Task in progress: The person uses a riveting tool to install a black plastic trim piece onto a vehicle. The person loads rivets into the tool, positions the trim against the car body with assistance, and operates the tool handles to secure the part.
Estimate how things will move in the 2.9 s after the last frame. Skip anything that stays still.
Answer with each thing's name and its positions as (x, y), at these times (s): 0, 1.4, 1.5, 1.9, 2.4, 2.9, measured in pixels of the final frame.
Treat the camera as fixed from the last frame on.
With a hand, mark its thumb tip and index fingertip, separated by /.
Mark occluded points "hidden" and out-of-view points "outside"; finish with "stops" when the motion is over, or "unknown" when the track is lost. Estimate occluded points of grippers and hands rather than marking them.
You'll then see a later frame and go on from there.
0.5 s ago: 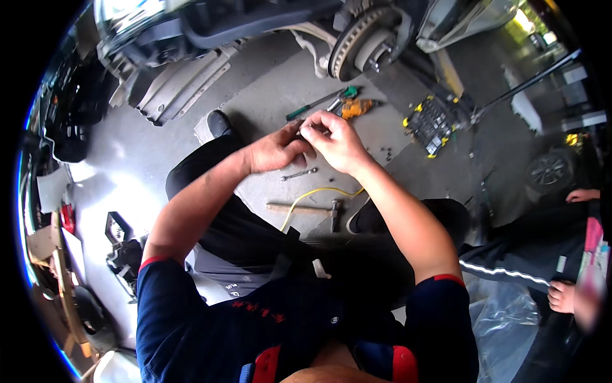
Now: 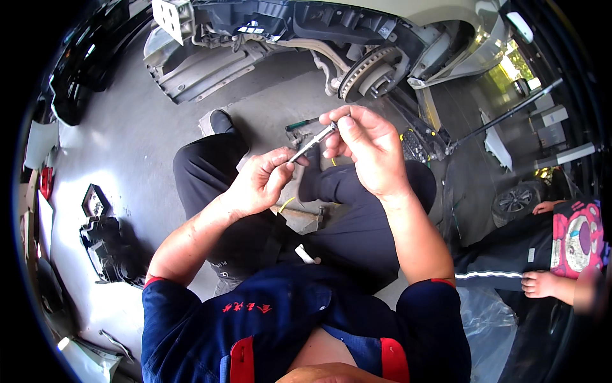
socket driver with black handle: (298, 154) (192, 75) (192, 72) (232, 70) (346, 105) (336, 89)
small dark screw: (337, 124) (167, 48) (170, 46) (205, 37) (327, 47) (307, 45)
left hand: (290, 164)/(304, 166) (160, 50)/(172, 45) (162, 47)/(175, 46) (196, 39)/(214, 39) (317, 39)/(348, 59) (298, 39)/(330, 58)
right hand: (346, 118)/(332, 117) (218, 105)/(210, 112) (216, 102)/(208, 107) (251, 111)/(256, 94) (359, 158)/(359, 141) (360, 127)/(354, 115)

